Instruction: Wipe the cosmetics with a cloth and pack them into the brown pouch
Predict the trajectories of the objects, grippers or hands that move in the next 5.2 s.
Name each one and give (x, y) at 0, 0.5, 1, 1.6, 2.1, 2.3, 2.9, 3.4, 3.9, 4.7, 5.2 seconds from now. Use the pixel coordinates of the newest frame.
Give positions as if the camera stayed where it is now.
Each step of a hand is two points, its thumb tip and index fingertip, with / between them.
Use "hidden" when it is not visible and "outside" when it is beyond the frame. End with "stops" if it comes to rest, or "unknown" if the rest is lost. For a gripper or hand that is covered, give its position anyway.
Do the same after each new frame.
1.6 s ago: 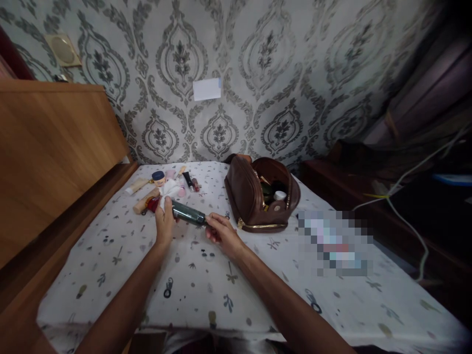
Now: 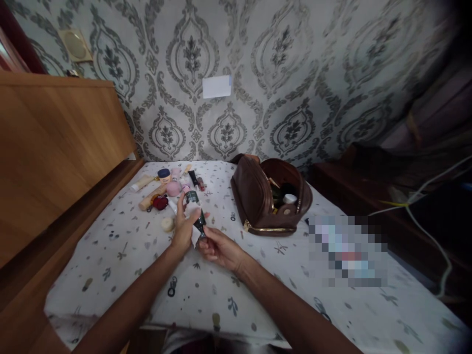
dark green bottle with green cap: (195, 211) (189, 223) (189, 219) (202, 221) (238, 225) (327, 180) (292, 164) (280, 172) (283, 171) (279, 168) (279, 168)
white wiping cloth: (192, 222) (172, 203) (162, 199) (184, 225) (206, 217) (243, 205) (255, 181) (253, 182) (252, 182) (201, 244) (194, 223)
left hand: (198, 206)/(185, 191) (182, 194)/(182, 199) (175, 192)/(172, 205) (196, 205)/(192, 213) (222, 199)/(222, 200) (254, 181)/(261, 173) (257, 181)/(265, 175) (260, 180)/(272, 172) (252, 184)/(258, 168) (207, 225)/(214, 221) (192, 225)/(198, 220)
right hand: (203, 228)/(205, 236) (199, 234)/(200, 246) (207, 220)/(208, 224) (212, 219)/(208, 215) (260, 213)/(249, 206) (380, 166)/(364, 153) (303, 150)/(296, 147) (289, 157)/(283, 156) (289, 158)/(284, 153) (238, 216)/(231, 221) (199, 220)/(197, 223)

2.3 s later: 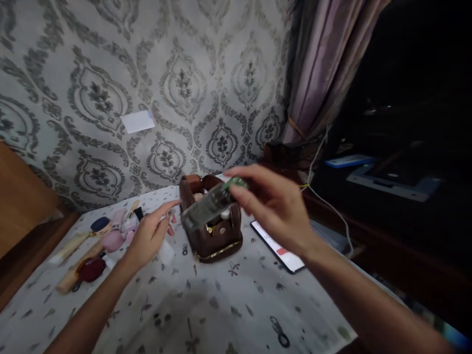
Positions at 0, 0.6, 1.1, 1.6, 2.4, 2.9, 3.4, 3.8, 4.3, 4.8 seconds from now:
dark green bottle with green cap: (210, 206) (211, 183) (211, 189) (213, 188) (209, 187) stops
white wiping cloth: (165, 248) (183, 210) (181, 211) (180, 212) (137, 314) (129, 285) (136, 286) (135, 283) (77, 288) (42, 279)
left hand: (171, 216)/(180, 203) (184, 210)/(192, 200) (187, 208)/(197, 195) (181, 214)/(184, 194) (144, 281)/(154, 270) (128, 287)/(137, 275) (135, 290)/(144, 282) (133, 289)/(143, 280) (76, 255)/(82, 247) (38, 260)/(45, 256)
right hand: (229, 190)/(219, 179) (212, 170)/(207, 168) (211, 175)/(207, 175) (211, 177)/(207, 173) (160, 265)/(156, 273) (132, 280)/(133, 282) (131, 282)/(136, 286) (131, 284)/(135, 287) (136, 287)/(135, 291) (137, 287)/(134, 293)

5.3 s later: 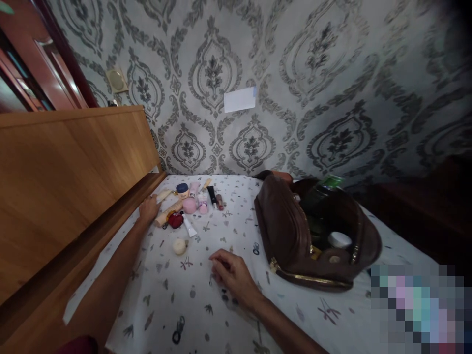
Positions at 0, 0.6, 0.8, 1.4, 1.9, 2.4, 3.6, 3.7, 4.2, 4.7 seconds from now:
white wiping cloth: (154, 225) (166, 253) (187, 265) (227, 251) (196, 242) (209, 243) (211, 246) (204, 240) (205, 240) (221, 272)
cream tube with white cap: (163, 196) (193, 225) (214, 253) (216, 249) (217, 247) (218, 252) (223, 261) (217, 261) (214, 260) (199, 249)
left hand: (161, 202)/(159, 198) (183, 234)/(187, 221) (201, 255)/(208, 238) (231, 250)/(233, 248) (202, 224)/(206, 232) (216, 237)/(217, 233) (217, 238)/(221, 236) (212, 233)/(216, 235) (211, 235)/(216, 242) (229, 258)/(238, 254)
right hand: (213, 261)/(209, 264) (220, 245)/(213, 242) (225, 245)/(220, 247) (226, 258)/(219, 250) (230, 255)/(222, 240) (224, 269)/(218, 249) (218, 271)/(220, 255) (216, 273)/(216, 255) (217, 275)/(212, 255) (223, 270)/(219, 268)

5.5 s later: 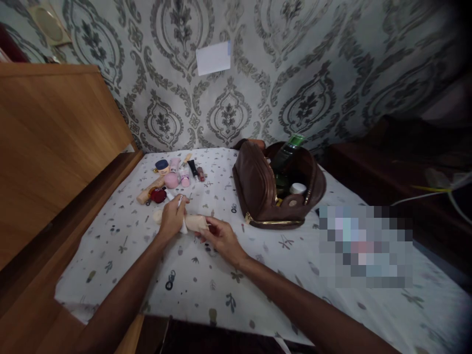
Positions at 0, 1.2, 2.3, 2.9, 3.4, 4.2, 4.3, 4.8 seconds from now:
white wiping cloth: (181, 216) hidden (184, 214) (185, 217) (186, 219) (186, 207) (181, 211) (189, 217)
cream tube with white cap: (195, 223) (188, 219) (201, 223) (199, 225) (199, 226) (199, 219) (199, 215) (205, 214)
right hand: (199, 229)/(193, 217) (194, 242)/(200, 212) (200, 238)/(206, 224) (200, 237)/(206, 222) (199, 235)/(199, 221) (204, 225)/(206, 215) (206, 221)/(211, 216) (210, 215)/(216, 218)

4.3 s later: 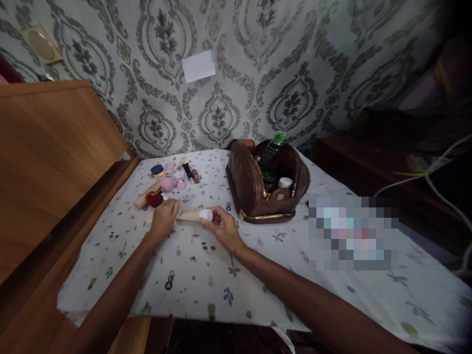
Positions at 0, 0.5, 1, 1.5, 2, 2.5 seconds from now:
white wiping cloth: (177, 213) (184, 218) (193, 225) (176, 214) (192, 219) (219, 202)
cream tube with white cap: (194, 215) (199, 214) (197, 224) (192, 212) (198, 201) (241, 186)
left hand: (179, 202)/(180, 209) (190, 204)/(192, 209) (197, 200)/(194, 211) (175, 188)/(174, 201) (180, 191)/(187, 197) (236, 202)/(230, 192)
right hand: (200, 220)/(205, 216) (203, 214)/(210, 217) (202, 229)/(195, 221) (199, 225)/(204, 214) (211, 209)/(213, 210) (234, 194)/(237, 185)

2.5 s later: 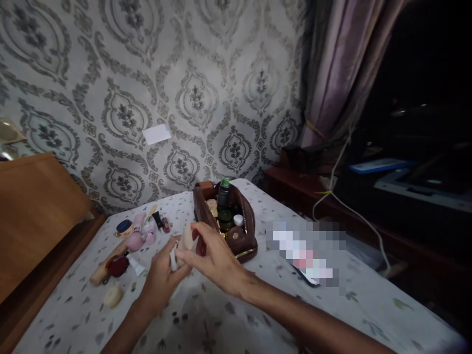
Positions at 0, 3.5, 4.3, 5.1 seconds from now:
white wiping cloth: (175, 258) (202, 218) stops
left hand: (189, 254)/(186, 243) (209, 215)/(211, 208) stops
right hand: (180, 250)/(185, 238) (205, 197)/(200, 194) unknown

